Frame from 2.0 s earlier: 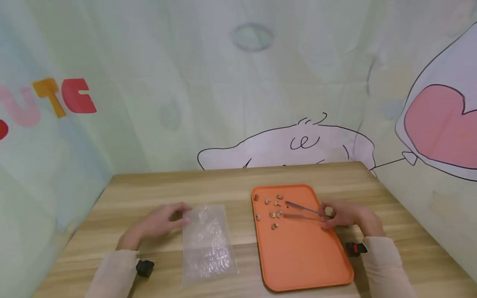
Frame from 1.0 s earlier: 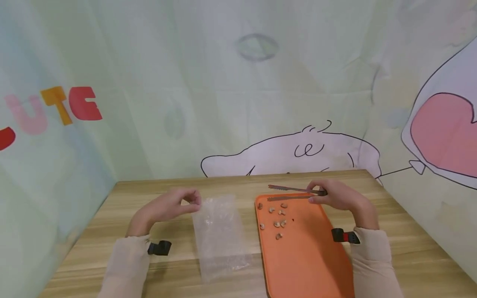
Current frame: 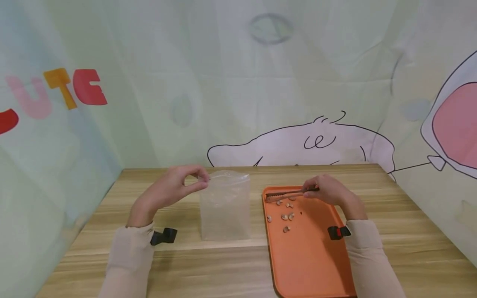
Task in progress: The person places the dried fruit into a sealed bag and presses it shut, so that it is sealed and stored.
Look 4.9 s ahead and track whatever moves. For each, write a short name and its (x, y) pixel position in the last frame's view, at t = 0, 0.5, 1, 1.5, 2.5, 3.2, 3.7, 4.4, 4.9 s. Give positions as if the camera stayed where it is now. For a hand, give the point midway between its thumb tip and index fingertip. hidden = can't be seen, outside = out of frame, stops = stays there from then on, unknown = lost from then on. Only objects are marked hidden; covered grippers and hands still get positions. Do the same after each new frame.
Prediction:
metal tongs: (294, 194) (294, 182) (282, 168) (290, 169) (304, 195) (294, 163) (284, 168) (317, 175) (317, 192)
dried fruit piece: (268, 199) (266, 183) (243, 168) (224, 229) (221, 230) (225, 230) (225, 230) (222, 225) (221, 226)
dried fruit piece: (279, 203) (279, 203) (279, 203) (279, 203) (279, 200) (256, 161) (247, 187) (233, 226) (232, 226)
right hand: (293, 193) (295, 182) (287, 172) (292, 173) (305, 195) (297, 169) (288, 172) (317, 177) (317, 193)

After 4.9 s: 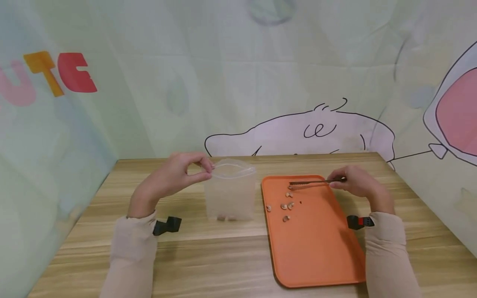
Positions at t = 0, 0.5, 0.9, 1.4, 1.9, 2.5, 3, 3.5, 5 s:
clear zip bag: (230, 191) (230, 191) (231, 192) (231, 192) (229, 191) (228, 191) (228, 190) (228, 191) (219, 190)
metal tongs: (317, 183) (316, 167) (306, 155) (280, 164) (302, 160) (298, 192) (295, 195) (300, 181) (282, 168)
dried fruit piece: (221, 219) (221, 218) (222, 218) (222, 218) (220, 218) (220, 217) (220, 218) (220, 218) (210, 218)
dried fruit piece: (291, 187) (285, 167) (271, 154) hidden hidden hidden hidden hidden hidden
dried fruit piece: (268, 209) (268, 209) (268, 209) (268, 209) (268, 209) (268, 209) (268, 205) (271, 187) (248, 168)
left hand: (204, 175) (204, 176) (205, 176) (205, 176) (203, 176) (201, 175) (202, 175) (202, 175) (191, 176)
right hand: (317, 184) (317, 170) (308, 159) (285, 166) (304, 165) (299, 189) (297, 193) (301, 182) (284, 170)

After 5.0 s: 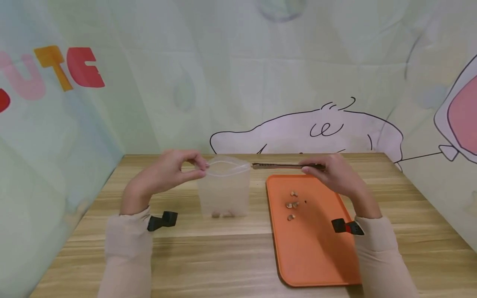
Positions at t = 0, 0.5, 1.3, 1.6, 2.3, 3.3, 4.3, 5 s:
clear zip bag: (224, 188) (238, 191) stops
metal tongs: (288, 166) (288, 162) (320, 171) (321, 184) (319, 180) (288, 162) (317, 194) (314, 182)
dried fruit piece: (215, 215) (229, 217) (225, 217) (226, 217) (225, 216) (228, 218) hidden hidden
dried fruit piece: (293, 194) (293, 194) (293, 194) (293, 194) (290, 183) hidden hidden hidden
dried fruit piece: (288, 205) (288, 205) (288, 205) (288, 205) (288, 205) (288, 205) (288, 205) (284, 186)
left hand: (197, 173) (212, 175) stops
right hand: (290, 168) (293, 165) (321, 173) (322, 184) (320, 180) (292, 165) (319, 192) (316, 182)

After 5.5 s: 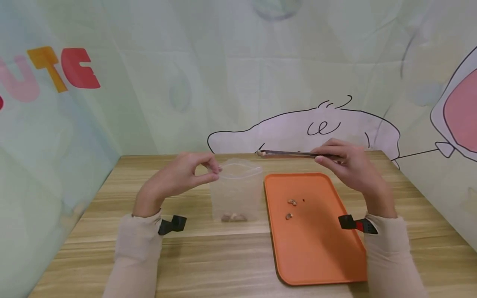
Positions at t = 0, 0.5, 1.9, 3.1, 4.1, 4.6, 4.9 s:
metal tongs: (300, 155) (296, 155) (317, 182) (307, 163) (314, 200) (311, 176) (307, 155)
dried fruit piece: (293, 202) (293, 202) (288, 187) hidden hidden hidden hidden
dried fruit piece: (289, 216) (289, 216) (289, 216) (289, 216) (289, 216) (281, 183) (270, 158)
right hand: (304, 159) (300, 160) (318, 182) (311, 163) (315, 197) (313, 176) (312, 159)

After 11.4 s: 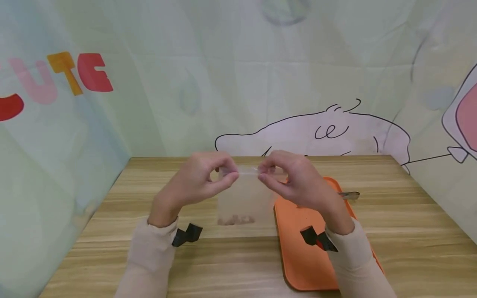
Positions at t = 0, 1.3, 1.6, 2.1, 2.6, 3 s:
clear zip bag: (244, 197) (250, 204) (252, 203) (245, 202) (250, 205) (251, 199)
left hand: (227, 177) (237, 182) (236, 184) (232, 186) (224, 184) (213, 180)
right hand: (251, 177) (241, 180) (240, 181) (242, 183) (257, 179) (273, 170)

